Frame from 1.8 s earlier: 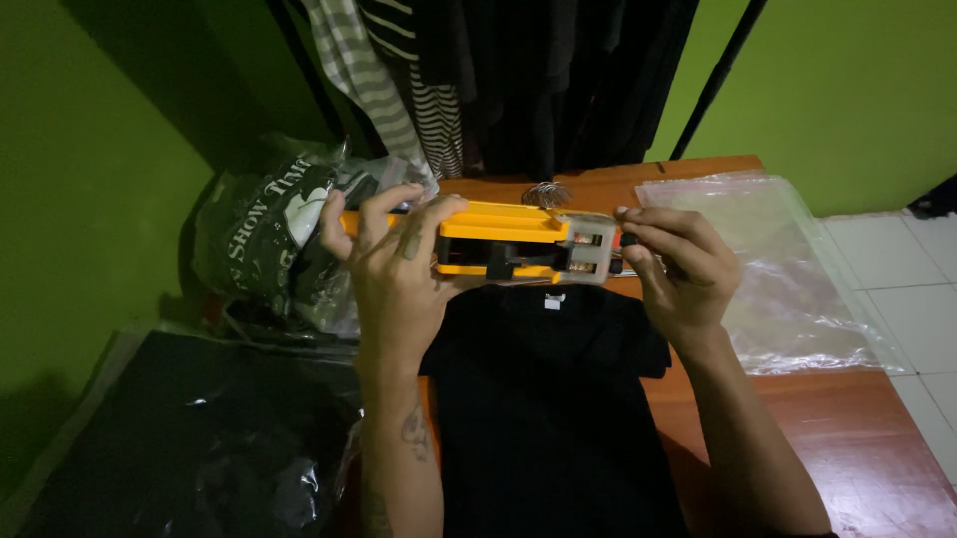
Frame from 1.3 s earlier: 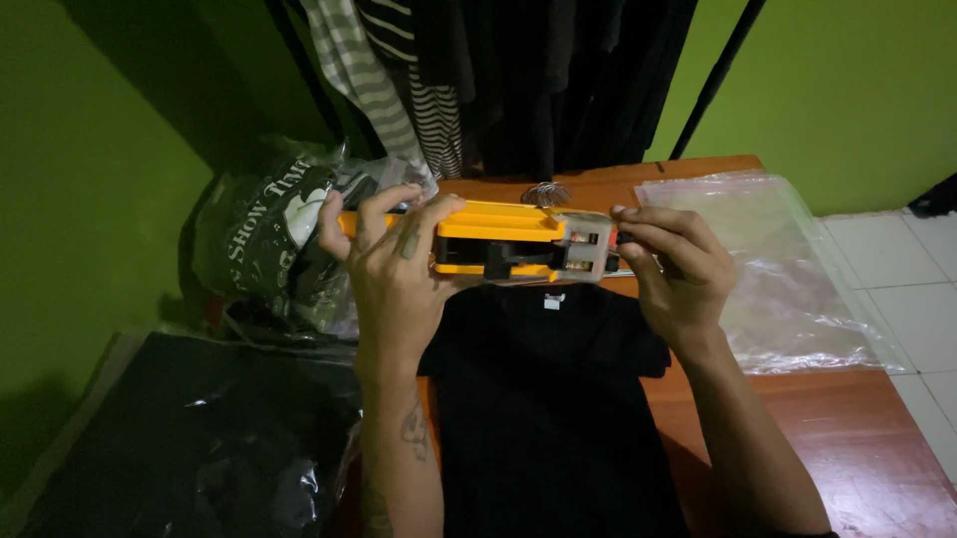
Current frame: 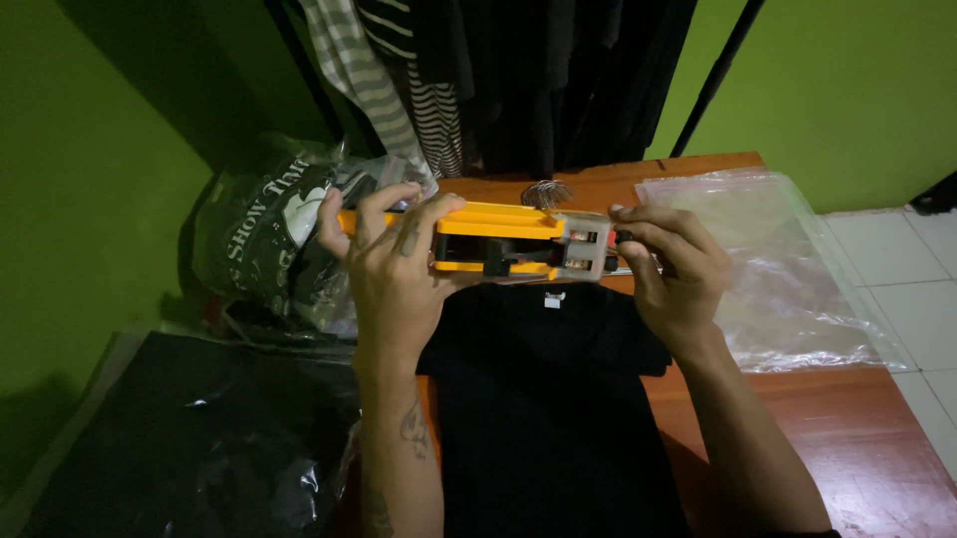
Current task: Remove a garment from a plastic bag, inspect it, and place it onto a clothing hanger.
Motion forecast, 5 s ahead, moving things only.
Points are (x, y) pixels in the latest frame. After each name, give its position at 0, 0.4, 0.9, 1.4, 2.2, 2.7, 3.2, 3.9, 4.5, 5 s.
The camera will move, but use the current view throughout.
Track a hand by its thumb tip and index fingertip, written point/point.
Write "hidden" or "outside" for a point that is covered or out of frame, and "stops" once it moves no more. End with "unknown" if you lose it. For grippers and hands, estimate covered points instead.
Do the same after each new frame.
left hand: (505, 251)/(453, 191) (505, 252)/(455, 194) (501, 246)/(453, 189) (498, 246)/(447, 190) (496, 242)/(448, 190) (501, 243)/(450, 189) (485, 235)/(453, 191) (499, 240)/(450, 190) (505, 251)/(452, 195) (513, 255)/(470, 198)
right hand: (620, 235)/(624, 225) (621, 235)/(623, 227) (622, 236)/(625, 223) (615, 238)/(622, 222) (617, 239)/(619, 221) (613, 242)/(617, 221) (610, 245)/(616, 224) (626, 256)/(631, 229) (628, 268)/(636, 228) (586, 281)/(611, 210)

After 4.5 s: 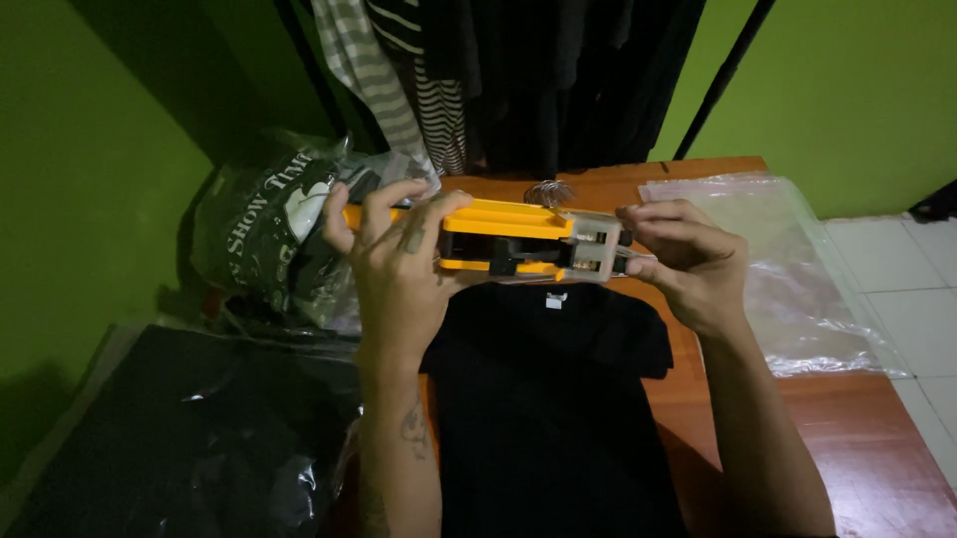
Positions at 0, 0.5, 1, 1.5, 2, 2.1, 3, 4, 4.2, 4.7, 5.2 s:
yellow price label gun: (508, 241) (522, 243) (531, 276) (542, 225) (577, 238) (572, 252) (509, 318) (508, 329) (512, 331) (524, 332) (509, 322)
left hand: (510, 247)/(458, 190) (518, 252)/(476, 194) (482, 316)/(468, 264) (453, 282)/(467, 226) (552, 312)/(557, 300) (558, 335)/(567, 326) (508, 380)/(512, 364) (508, 390)/(510, 367) (507, 392)/(508, 367) (521, 391)/(520, 368) (508, 383)/(500, 351)
right hand: (632, 266)/(641, 226) (589, 279)/(616, 208) (594, 302)/(587, 227) (638, 252)/(677, 149) (654, 240)/(681, 160) (655, 248)/(655, 200) (577, 269)/(580, 260) (557, 298)/(554, 278) (561, 291)/(556, 269) (574, 281)/(557, 273) (578, 281)/(559, 275)

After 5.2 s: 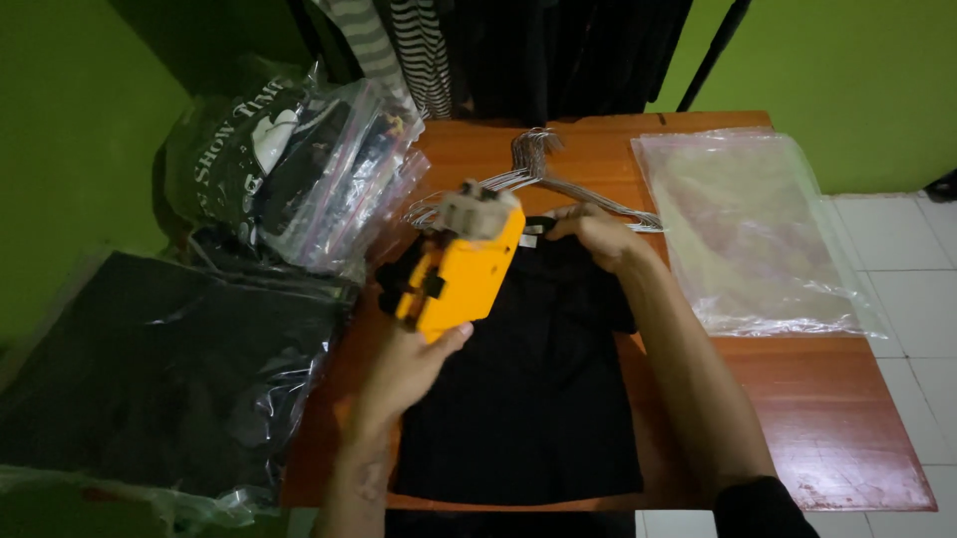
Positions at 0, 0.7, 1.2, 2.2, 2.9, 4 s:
yellow price label gun: (464, 265) (469, 221) (586, 191) (780, 370) (782, 385) (782, 385)
left hand: (464, 327)/(460, 297) (463, 292)/(469, 280) (561, 247)/(572, 231) (730, 375)/(699, 355) (740, 375)/(719, 355) (592, 239)/(588, 220)
right hand: (551, 235)/(533, 229) (621, 200)/(613, 190) (702, 167)/(648, 174) (842, 349)/(852, 355) (784, 291)/(814, 297) (736, 280)/(802, 265)

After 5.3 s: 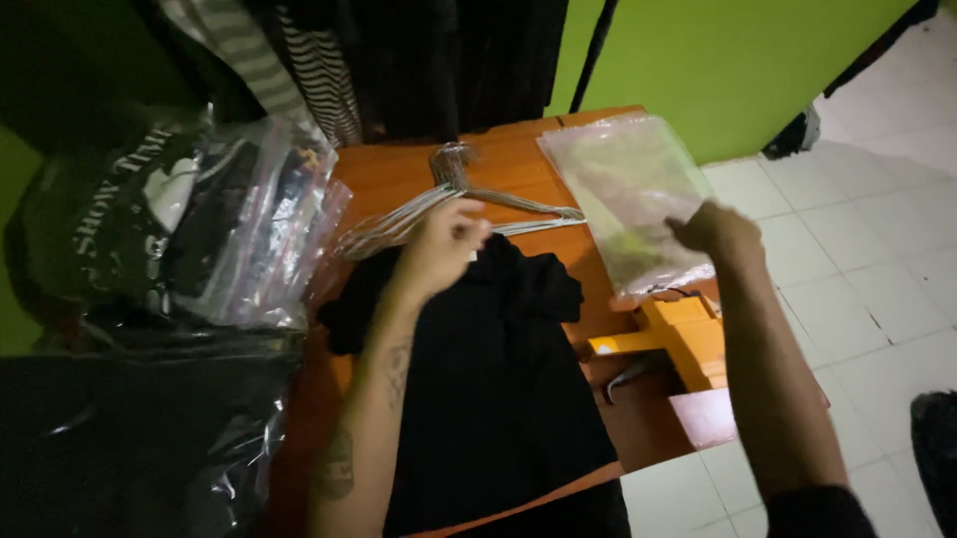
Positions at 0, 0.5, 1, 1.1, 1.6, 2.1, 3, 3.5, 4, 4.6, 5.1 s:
small black T-shirt: (481, 374) (481, 374) (481, 374) (481, 374) (481, 374) (481, 374) (481, 374) (456, 372) (458, 367) stops
stack of empty clear plastic bags: (636, 202) (615, 188) (619, 191) (616, 190) (618, 191) stops
left hand: (485, 225)/(479, 209) (574, 197)/(551, 164) (573, 194)/(542, 161) (574, 189)/(540, 158) (569, 174)/(543, 157) (575, 179)/(541, 152) (428, 203)/(419, 182) (388, 249)/(382, 233) (426, 261)/(428, 222) (440, 270)/(438, 256) (413, 200)/(409, 191)
right hand: (665, 227)/(702, 223) (663, 183)/(685, 158) (654, 193)/(663, 164) (645, 184)/(653, 160) (620, 206)/(635, 161) (618, 201)/(633, 157) (565, 224)/(563, 189) (456, 257)/(483, 237) (441, 255)/(447, 230) (461, 272)/(460, 243) (474, 267)/(478, 227)

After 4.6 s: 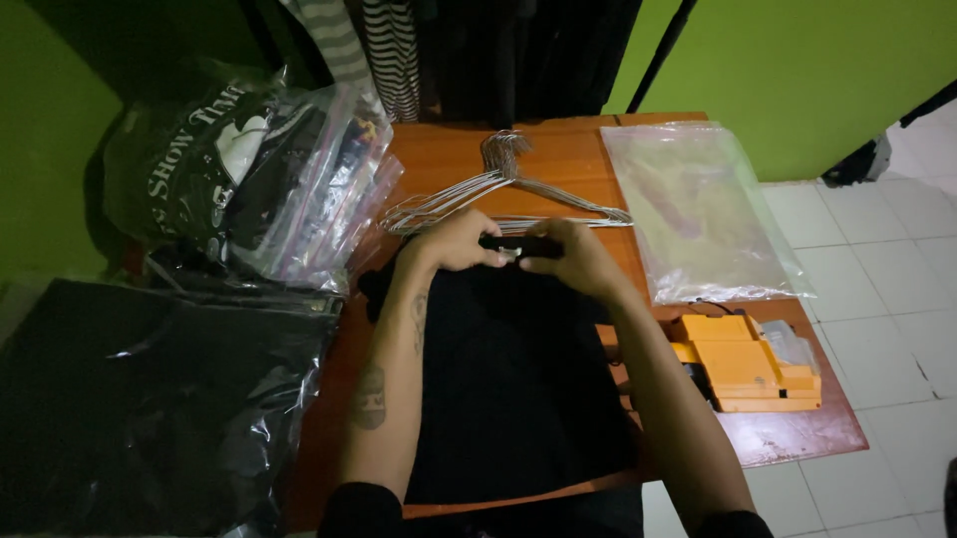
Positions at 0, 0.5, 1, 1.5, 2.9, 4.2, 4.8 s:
small black T-shirt: (519, 362) (512, 360) (512, 355) (513, 356) (501, 350) stops
wire clothes hanger: hidden hidden (506, 193) (522, 181) (483, 147) (434, 183) (484, 199)
left hand: (504, 263)/(502, 248) (483, 189)/(479, 179) (475, 187)/(480, 190) (494, 181)/(493, 178) (439, 155)/(454, 150) (389, 169)/(398, 169) (438, 177)/(448, 175)
right hand: (526, 268)/(528, 238) (538, 264)/(549, 224) (536, 270)/(546, 234) (534, 273)/(545, 239) (560, 219)/(570, 208) (562, 231)/(549, 213) (562, 237)/(541, 213)

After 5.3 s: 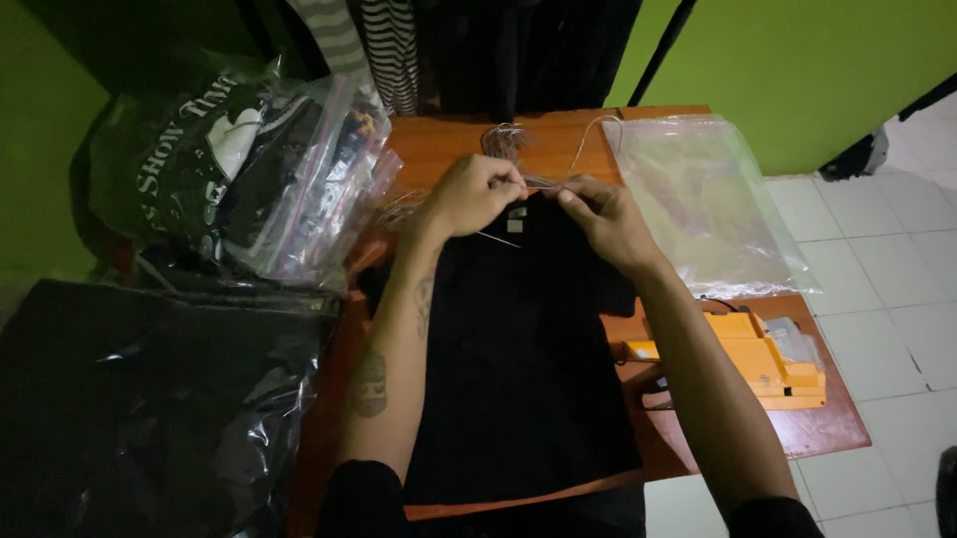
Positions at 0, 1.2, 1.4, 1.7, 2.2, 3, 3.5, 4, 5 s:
small black T-shirt: (516, 347) (519, 335) (517, 334) (512, 330) stops
wire clothes hanger: (547, 212) (576, 205) (581, 203) (583, 202) (564, 203) (523, 190) (527, 191) (523, 183) (527, 193)
left hand: (521, 187)/(526, 189) (441, 201)/(460, 191) (441, 199)/(452, 200) (435, 195)/(439, 185) (463, 194)/(466, 182) (436, 186)/(439, 180) (436, 198)/(442, 181) (423, 198)/(434, 172) (443, 202)/(456, 177)
right hand: (562, 196)/(549, 195) (590, 179)/(588, 189) (602, 179)/(595, 168) (611, 188)/(607, 172) (572, 186)/(566, 182) (596, 213)/(603, 201) (621, 207)/(622, 207) (630, 202)/(623, 213) (599, 215)/(601, 196)

